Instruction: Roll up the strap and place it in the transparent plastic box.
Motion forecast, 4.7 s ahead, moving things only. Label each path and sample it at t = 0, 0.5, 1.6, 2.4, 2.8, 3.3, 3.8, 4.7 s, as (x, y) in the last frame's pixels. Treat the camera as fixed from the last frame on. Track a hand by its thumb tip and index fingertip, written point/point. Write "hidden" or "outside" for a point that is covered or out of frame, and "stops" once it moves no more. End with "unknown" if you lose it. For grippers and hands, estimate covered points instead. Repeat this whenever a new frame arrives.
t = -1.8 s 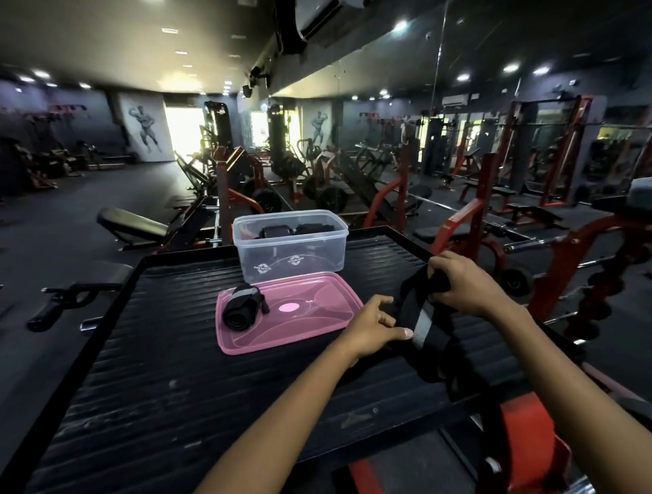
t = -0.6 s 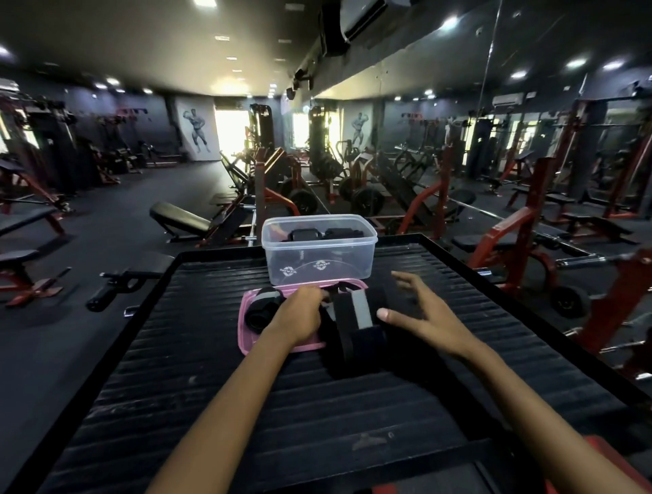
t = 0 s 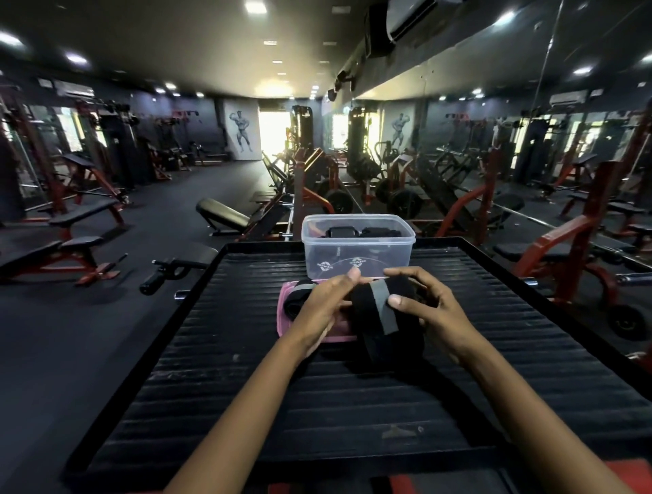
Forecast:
black wrist strap with grey stripe: (386, 319) (386, 317) (389, 312) (444, 352) (431, 330) (442, 336) (449, 318) (444, 333)
left hand: (359, 273)/(377, 283) (375, 301)/(375, 273) (362, 351)/(366, 343) (376, 347)/(376, 300) (350, 325)/(360, 318) (429, 369)/(448, 346) (442, 329)/(432, 318) (436, 367)/(440, 329)
right hand: (387, 304)/(385, 277) (391, 302)/(386, 274) (422, 330)/(399, 283) (501, 291)/(526, 287) (472, 274)/(474, 277) (438, 262)/(434, 249) (436, 353)/(434, 331) (439, 353)/(449, 340)

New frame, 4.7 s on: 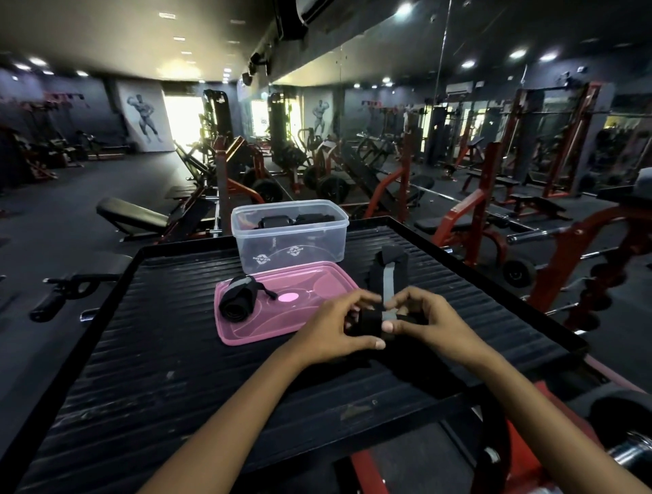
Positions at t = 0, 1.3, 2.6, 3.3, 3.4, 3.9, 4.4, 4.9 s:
black wrist strap with grey stripe: (385, 308) (408, 309) (409, 320) (403, 327) (404, 327) (403, 306) (397, 309) (398, 308)
left hand: (382, 341)/(381, 305) (398, 319)/(398, 299) (404, 346)/(407, 304) (399, 344)/(405, 313) (400, 341)/(405, 314) (396, 327)/(396, 288) (399, 329)/(395, 293) (401, 328)/(397, 289)
right hand: (383, 327)/(391, 313) (404, 319)/(401, 297) (413, 328)/(418, 322) (404, 346)/(405, 322) (405, 353)/(407, 321) (403, 321)/(398, 296) (400, 320)/(403, 306) (398, 331)/(400, 300)

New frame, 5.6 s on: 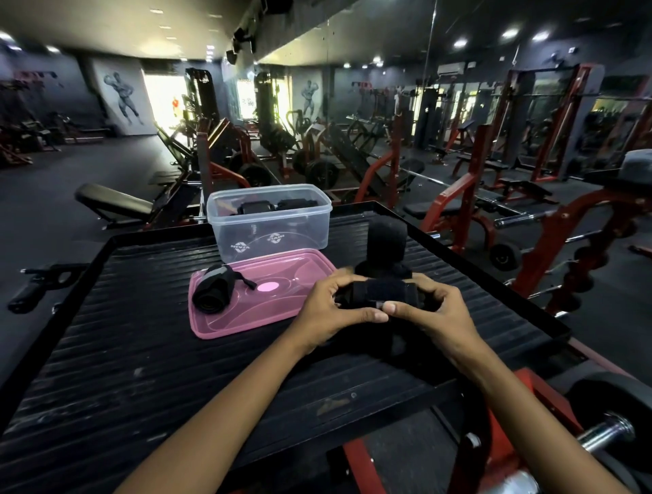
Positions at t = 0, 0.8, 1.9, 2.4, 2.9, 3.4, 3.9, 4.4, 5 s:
black wrist strap with grey stripe: (381, 292) (377, 300) (290, 275) (290, 266) (286, 258) (266, 190) (259, 208) (254, 202) (252, 203)
black wrist strap with grey stripe: (215, 289) (215, 289) (218, 278) (236, 274) (247, 265) (231, 189) (233, 208) (236, 204) (235, 203)
left hand: (386, 317)/(379, 283) (377, 301)/(377, 279) (233, 288)/(205, 274) (246, 274)/(244, 264) (251, 267)/(252, 256) (235, 177)/(229, 181) (240, 189)/(208, 183) (240, 190)/(227, 191) (240, 202)/(225, 199)
right hand: (386, 311)/(386, 292) (385, 297)/(372, 288) (275, 278)/(283, 269) (278, 268)/(286, 261) (275, 259)/(296, 251) (247, 180)/(270, 184) (244, 189)/(270, 186) (243, 199)/(271, 189) (246, 205)/(266, 192)

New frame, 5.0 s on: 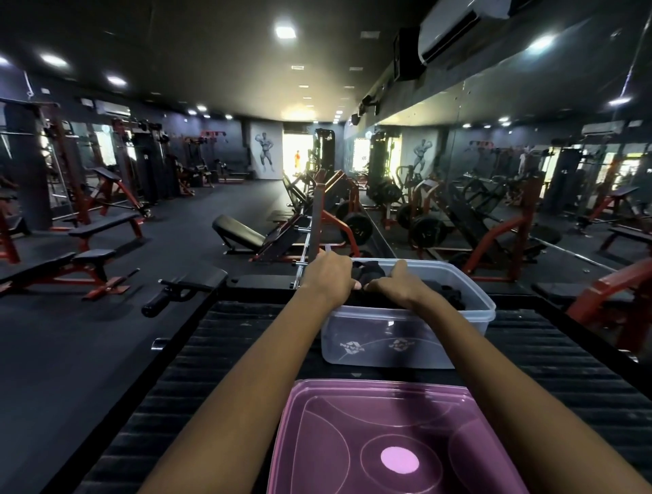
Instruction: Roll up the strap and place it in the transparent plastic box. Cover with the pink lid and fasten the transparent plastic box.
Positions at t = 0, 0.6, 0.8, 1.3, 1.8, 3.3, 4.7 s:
pink plastic lid: (399, 460) (399, 460) (399, 460) (399, 460) (402, 467) (405, 272) (406, 308)
transparent plastic box: (401, 314) (401, 314) (401, 314) (401, 314) (401, 314) (401, 314) (410, 368)
left hand: (359, 279)/(341, 271) (346, 278)/(335, 281) (358, 299)/(353, 291) (329, 322)/(348, 317) (297, 409)/(281, 397) (319, 276)/(315, 264) (307, 322)/(312, 311)
right hand: (366, 283)/(392, 267) (372, 274)/(386, 275) (377, 290)/(388, 297) (433, 324)/(415, 311) (480, 390)/(489, 386) (498, 287)/(495, 281) (509, 321)/(512, 306)

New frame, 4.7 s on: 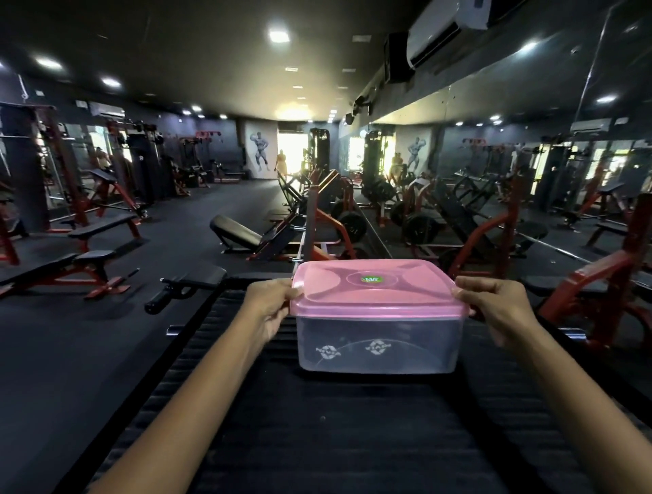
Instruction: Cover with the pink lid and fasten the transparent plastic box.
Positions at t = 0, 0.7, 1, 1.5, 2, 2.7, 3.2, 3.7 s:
pink plastic lid: (374, 284) (372, 312) (371, 312) (372, 312) (371, 315) (371, 314) (375, 318) (378, 321)
transparent plastic box: (377, 328) (374, 362) (373, 364) (374, 366) (371, 369) (372, 368) (375, 369) (376, 370)
left hand: (301, 296)/(304, 287) (295, 286)/(299, 284) (302, 274)/(309, 278) (301, 271)/(301, 275) (309, 266)/(299, 274) (310, 269)/(301, 274) (298, 270)/(298, 290) (301, 275)/(288, 286)
right hand: (450, 293)/(456, 283) (439, 288)/(441, 293) (432, 275)/(434, 281) (430, 287)/(423, 290) (421, 275)/(424, 281) (421, 278)/(425, 283) (315, 273)/(316, 282) (306, 279)/(301, 283)

